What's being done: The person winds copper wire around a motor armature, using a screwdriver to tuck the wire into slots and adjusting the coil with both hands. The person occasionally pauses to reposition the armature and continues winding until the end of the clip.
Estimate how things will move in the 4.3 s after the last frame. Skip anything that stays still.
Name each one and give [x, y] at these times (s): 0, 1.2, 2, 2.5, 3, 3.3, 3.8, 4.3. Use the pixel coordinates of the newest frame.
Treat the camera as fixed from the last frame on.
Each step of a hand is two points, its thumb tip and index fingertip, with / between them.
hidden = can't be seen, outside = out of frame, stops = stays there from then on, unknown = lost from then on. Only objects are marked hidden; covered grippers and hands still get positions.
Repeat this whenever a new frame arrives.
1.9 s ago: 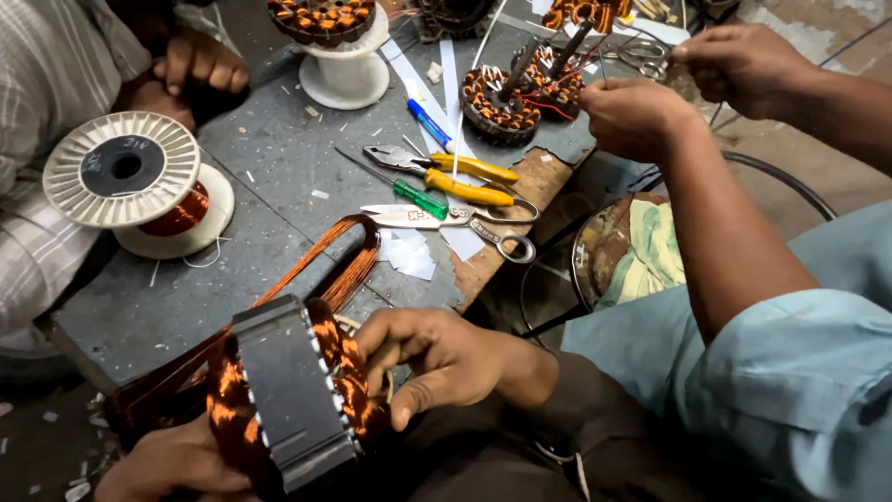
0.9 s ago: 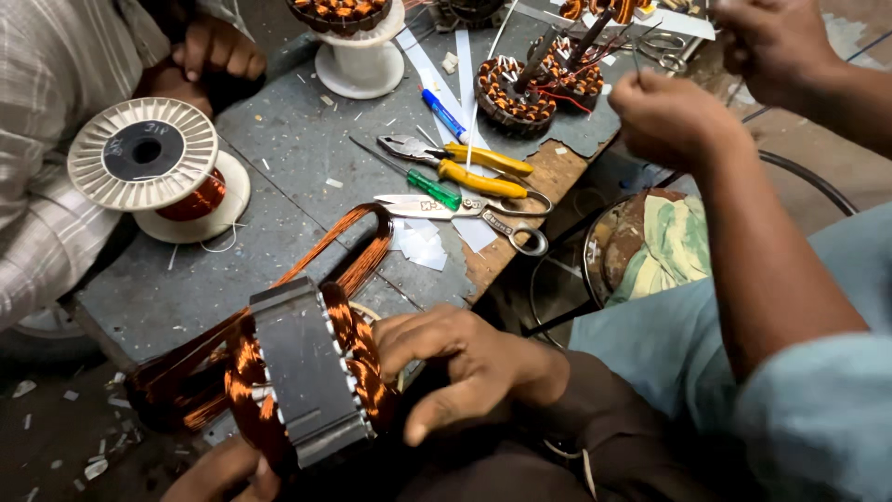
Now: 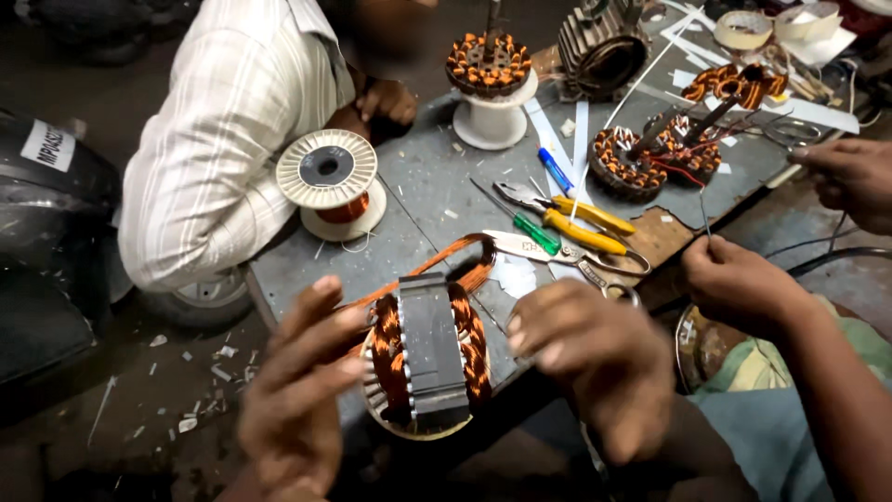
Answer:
motor stator with copper windings: [429, 351] [429, 351] [412, 327] [408, 342] [415, 345] [417, 348] [418, 339] [411, 339]
green-handled screwdriver: [521, 223] [521, 223] [521, 223] [521, 223] [521, 223] [521, 223] [523, 215] [581, 246]
left hand: [293, 486]/[359, 357] [428, 422]/[375, 353] [385, 378]/[362, 365] [374, 400]/[362, 375] [386, 426]/[377, 397] [413, 437]/[399, 386] [394, 409]/[401, 357] [371, 412]/[355, 355]
right hand: [688, 238]/[678, 231] [576, 315]/[570, 291] [467, 394]/[482, 356] [474, 404]/[486, 365] [473, 403]/[484, 362] [443, 421]/[481, 395] [533, 235]/[544, 220] [619, 296]/[607, 261]

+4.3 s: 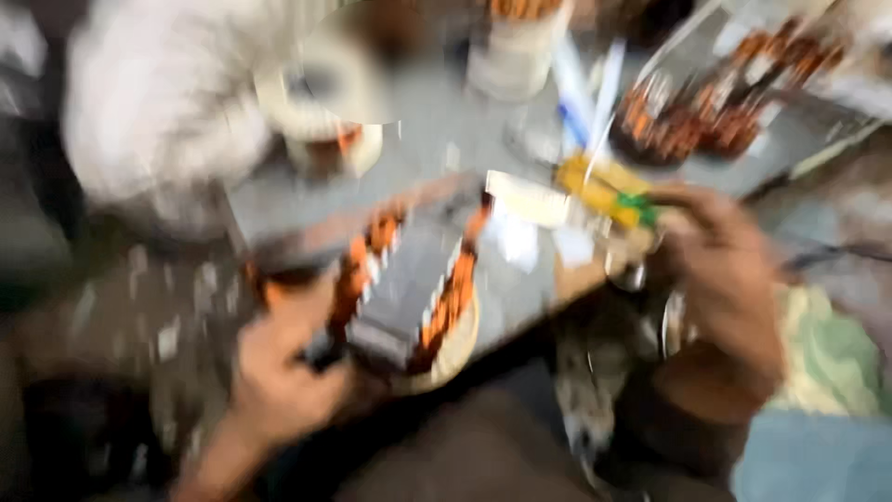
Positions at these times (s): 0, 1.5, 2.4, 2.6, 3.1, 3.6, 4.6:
motor stator with copper windings: [411, 286] [401, 302] [417, 300] [431, 307] [427, 304] [424, 300] [433, 304]
green-handled screwdriver: [624, 204] [546, 381] [474, 365] [485, 372] [498, 365] [526, 355] [577, 336]
left hand: [361, 357]/[348, 295] [365, 370]/[342, 319] [386, 376]/[363, 317] [383, 378]/[360, 324] [395, 385]/[362, 326] [414, 386]/[396, 304] [341, 307]/[347, 236]
right hand: [654, 266]/[648, 225] [594, 405]/[575, 364] [501, 413]/[469, 362] [479, 382]/[480, 357] [509, 385]/[502, 356] [560, 391]/[543, 361] [590, 347]/[577, 317]

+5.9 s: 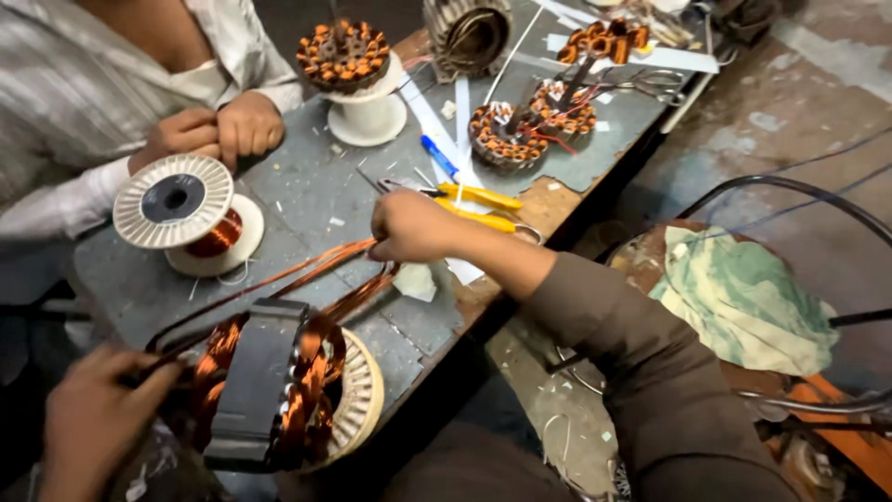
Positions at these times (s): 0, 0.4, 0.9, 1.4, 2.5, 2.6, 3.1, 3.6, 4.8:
long copper wire coil: [276, 290] [228, 291] [32, 423] outside [376, 351] [387, 348] [414, 330] [437, 351] [428, 366]
left hand: [174, 368]/[158, 362] [102, 378]/[138, 380] [97, 451]/[81, 418] [183, 419]/[152, 409] [189, 435]/[178, 387] [200, 427]/[193, 369] [201, 423]/[216, 348] [228, 411]/[249, 376] [254, 413]/[275, 378]
right hand: [374, 255]/[386, 245] [320, 186]/[332, 187] [53, 373]/[91, 340] [292, 334]/[302, 316] [471, 305]/[484, 335] [496, 298]/[505, 329] [435, 415]/[416, 385] [358, 404]/[362, 384] [341, 421]/[342, 400]

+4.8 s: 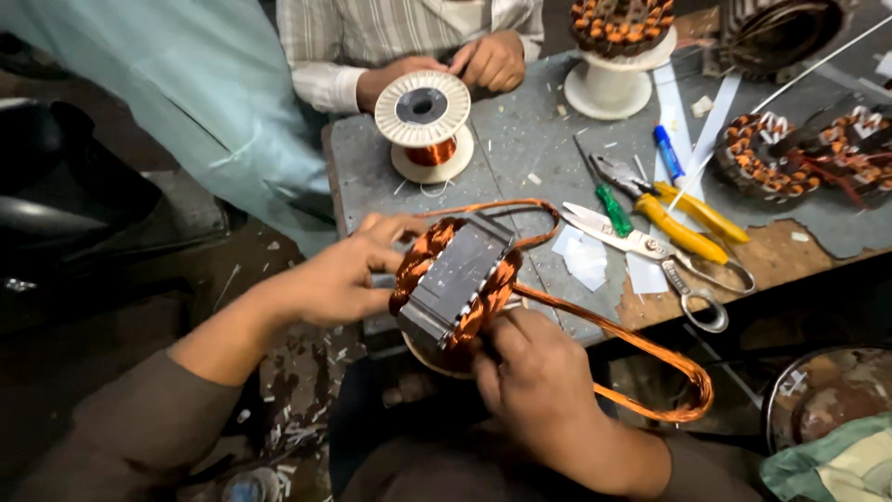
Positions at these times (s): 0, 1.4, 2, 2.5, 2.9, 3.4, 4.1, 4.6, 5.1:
long copper wire coil: [578, 342] [587, 344] [586, 346] [592, 347] [593, 350] [587, 354] [614, 315] [600, 317] [591, 314]
left hand: [409, 305]/[436, 285] [436, 360]/[433, 285] [435, 359]/[436, 286] [437, 361]/[426, 295] [436, 358]/[423, 295] [445, 369]/[438, 281] [454, 336]/[433, 289] [450, 330]/[424, 298] [446, 323]/[431, 296]
right hand: [478, 348]/[489, 331] [498, 365]/[494, 338] [495, 368]/[491, 339] [496, 367]/[489, 340] [498, 368]/[489, 337] [489, 379]/[494, 340] [471, 354]/[462, 297] [509, 394]/[520, 352] [578, 365]/[586, 314]

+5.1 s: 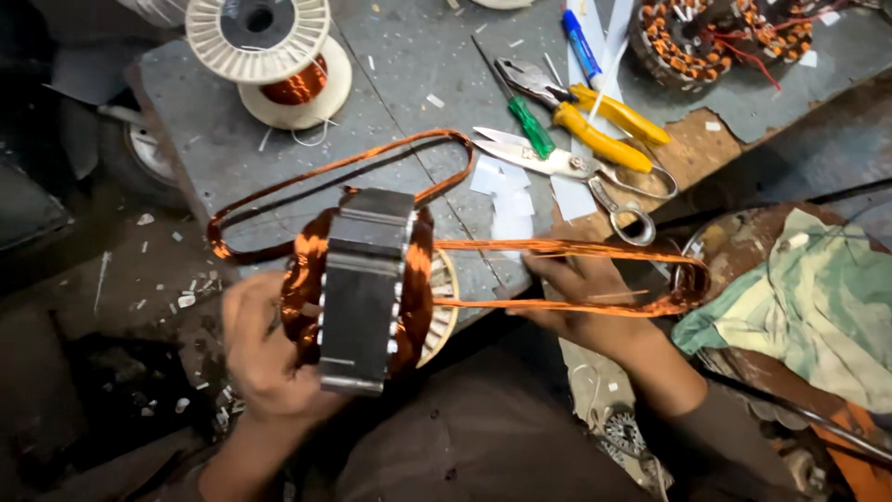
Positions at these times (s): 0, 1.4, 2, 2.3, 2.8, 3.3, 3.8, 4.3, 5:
motor stator with copper windings: [360, 290] [386, 290] [358, 308] [370, 303] [383, 301] [387, 297] [389, 288] stops
long copper wire coil: [537, 275] [543, 278] [541, 296] [530, 275] [545, 267] [542, 268] [539, 258] [529, 284] [530, 275]
left hand: [372, 323]/[345, 296] [388, 329]/[359, 295] [372, 342]/[291, 285] [391, 343]/[338, 299] [385, 338]/[361, 311] [389, 339]/[351, 304] [329, 261]/[343, 176] [351, 280]/[334, 265] [339, 260]/[342, 232]
right hand: [526, 306]/[527, 254] [732, 499]/[701, 489] [520, 434]/[541, 398] [465, 332]/[470, 311] [457, 334]/[450, 311] [452, 324]/[447, 308] [460, 323]/[457, 309] [546, 326]/[585, 312] [448, 267]/[455, 246]

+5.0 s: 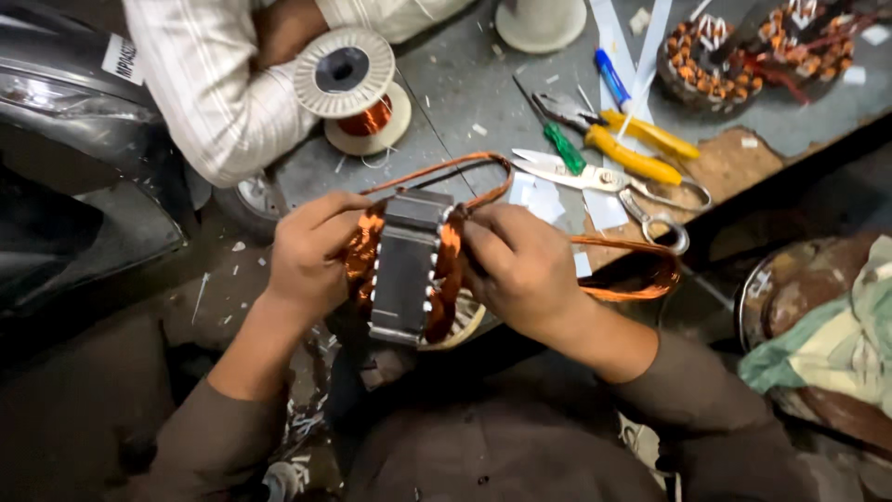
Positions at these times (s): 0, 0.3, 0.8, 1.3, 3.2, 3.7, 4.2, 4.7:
long copper wire coil: [537, 258] [529, 252] [530, 241] [517, 249] [537, 256] stops
right hand: [460, 245]/[464, 223] [465, 245]/[468, 219] [492, 230]/[491, 214] [679, 223]/[645, 210] unknown

